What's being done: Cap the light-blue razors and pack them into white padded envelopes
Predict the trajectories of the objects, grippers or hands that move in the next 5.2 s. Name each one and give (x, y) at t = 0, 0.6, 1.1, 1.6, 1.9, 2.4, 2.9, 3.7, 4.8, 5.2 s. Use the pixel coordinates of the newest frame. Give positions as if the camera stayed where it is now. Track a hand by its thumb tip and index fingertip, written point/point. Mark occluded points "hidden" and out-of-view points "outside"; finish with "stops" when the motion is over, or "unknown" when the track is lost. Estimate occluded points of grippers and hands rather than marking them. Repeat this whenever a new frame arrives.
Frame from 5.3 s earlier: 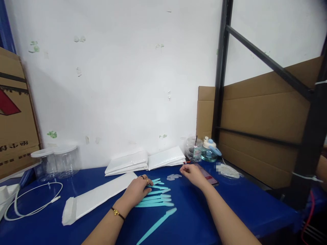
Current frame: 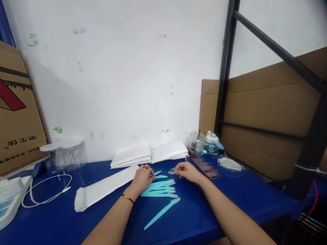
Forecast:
white padded envelope: (106, 186) (106, 186) (106, 186) (106, 186) (106, 186) (106, 186) (106, 186) (106, 186) (106, 186) (113, 183)
bunch of light-blue razors: (159, 189) (159, 189) (159, 189) (159, 189) (159, 189) (159, 189) (163, 196) (174, 201) (166, 200) (187, 190)
left hand: (155, 177)/(154, 177) (155, 174)/(155, 174) (158, 177)/(157, 177) (149, 173)/(150, 177) (151, 171)/(151, 176) (156, 174)/(157, 177) (159, 206)/(161, 191) (172, 205)/(172, 196) (180, 202)/(171, 178) (121, 192)/(113, 170)
right hand: (174, 172)/(175, 174) (173, 171)/(175, 172) (173, 170)/(172, 172) (175, 173)/(174, 172) (172, 172)/(171, 171) (168, 176)/(167, 175) (167, 211)/(160, 189) (178, 208)/(171, 199) (161, 212)/(155, 200) (174, 193)/(180, 206)

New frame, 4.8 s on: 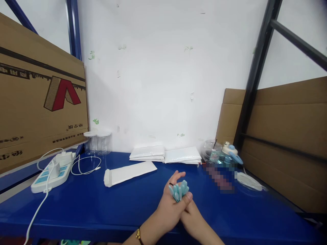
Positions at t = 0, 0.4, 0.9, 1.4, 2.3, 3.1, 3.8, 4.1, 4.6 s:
white padded envelope: (130, 173) (133, 170) (152, 188) (162, 193) (174, 176) (168, 172) (183, 137) (179, 150) (182, 149)
bunch of light-blue razors: (178, 191) (198, 189) (209, 186) (219, 196) (197, 148) hidden hidden hidden hidden
left hand: (190, 197)/(184, 176) (138, 179)/(133, 160) (146, 204)/(164, 177) (156, 199)/(173, 193) (181, 183)/(188, 167) (171, 171)/(175, 170) (139, 146)/(143, 145) (139, 147)/(140, 145) (144, 157)/(146, 159)
right hand: (172, 201)/(167, 191) (185, 189)/(189, 202) (196, 186)/(201, 200) (210, 182)/(209, 196) (178, 152)/(174, 155) (176, 183)/(171, 159) (199, 137)/(196, 142) (191, 144)/(193, 143) (162, 151)/(161, 152)

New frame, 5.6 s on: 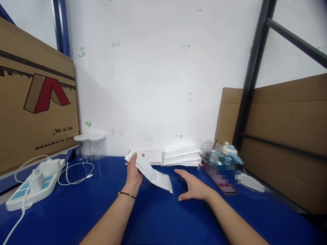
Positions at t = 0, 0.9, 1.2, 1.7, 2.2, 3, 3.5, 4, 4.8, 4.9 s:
white padded envelope: hidden (139, 157) (135, 149) (99, 176) (103, 179) stops
bunch of light-blue razors: hidden (167, 183) (161, 185) (163, 188) (170, 188) (174, 194) stops
light-blue razor: hidden hidden hidden hidden hidden (174, 183) (171, 179) (162, 174) stops
clear razor cap: hidden hidden hidden hidden hidden hidden (182, 181) (187, 176) (185, 178) (185, 178)
right hand: (181, 203)/(175, 171) (168, 188)/(165, 180) (168, 189)/(165, 180) (170, 191)/(166, 179) (173, 200)/(170, 181) (186, 177)/(184, 178) (181, 179)/(183, 182) (184, 178)/(184, 179) (186, 176)/(188, 178) (186, 179)/(188, 179)

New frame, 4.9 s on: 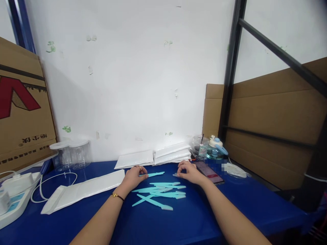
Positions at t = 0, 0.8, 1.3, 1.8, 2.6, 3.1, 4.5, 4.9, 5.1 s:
light-blue razor: (163, 184) (161, 183) (153, 175) (157, 176) hidden hidden hidden hidden hidden
light-blue razor: hidden hidden hidden (162, 182) (155, 176) (155, 176) hidden hidden hidden
left hand: (147, 177)/(146, 175) (152, 183)/(151, 184) (146, 176)/(144, 174) (156, 183)/(154, 184) (151, 191)/(148, 188) (154, 191)/(151, 192) (152, 182)/(151, 183) (151, 178)/(150, 178) (149, 179)/(147, 177)
right hand: (177, 176)/(178, 176) (171, 184)/(173, 184) (178, 177)/(179, 176) (175, 184)/(175, 183) (178, 175)/(177, 174) (169, 181)/(169, 182) (168, 180)/(170, 184) (168, 177)/(169, 181) (173, 173)/(173, 175)

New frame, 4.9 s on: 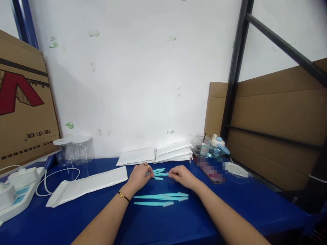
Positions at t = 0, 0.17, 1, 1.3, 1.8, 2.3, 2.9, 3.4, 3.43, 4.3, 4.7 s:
light-blue razor: hidden hidden (162, 175) (155, 176) hidden hidden hidden hidden hidden hidden hidden
light-blue razor: hidden hidden (170, 190) (170, 190) (165, 180) (154, 180) hidden hidden hidden hidden hidden
light-blue razor: hidden hidden (170, 197) (170, 197) (170, 197) (170, 197) (165, 188) (154, 180) (154, 180) hidden hidden
light-blue razor: (154, 204) (154, 204) (154, 204) (154, 204) (154, 204) (154, 204) (154, 204) (154, 204) (154, 204) (162, 191) (163, 190)
clear razor cap: hidden hidden hidden hidden (169, 202) (169, 202) (169, 202) (169, 202) (169, 202) (171, 191) (186, 170)
left hand: (153, 175)/(152, 176) (150, 176)/(149, 174) (155, 176)/(153, 177) (154, 178)/(153, 175) (158, 180)/(157, 182) (154, 179)/(153, 175) (159, 188)/(157, 189) (149, 176)/(149, 179) (148, 175)/(148, 178) (153, 192)/(155, 194) (154, 192)/(155, 194)
right hand: (169, 175)/(170, 179) (174, 171)/(174, 172) (171, 175)/(171, 178) (177, 169)/(178, 172) (175, 180)/(176, 183) (179, 170)/(179, 171) (179, 192)/(178, 190) (178, 177)/(180, 178) (179, 175)/(180, 177) (173, 194)/(174, 192) (188, 171)/(187, 172)

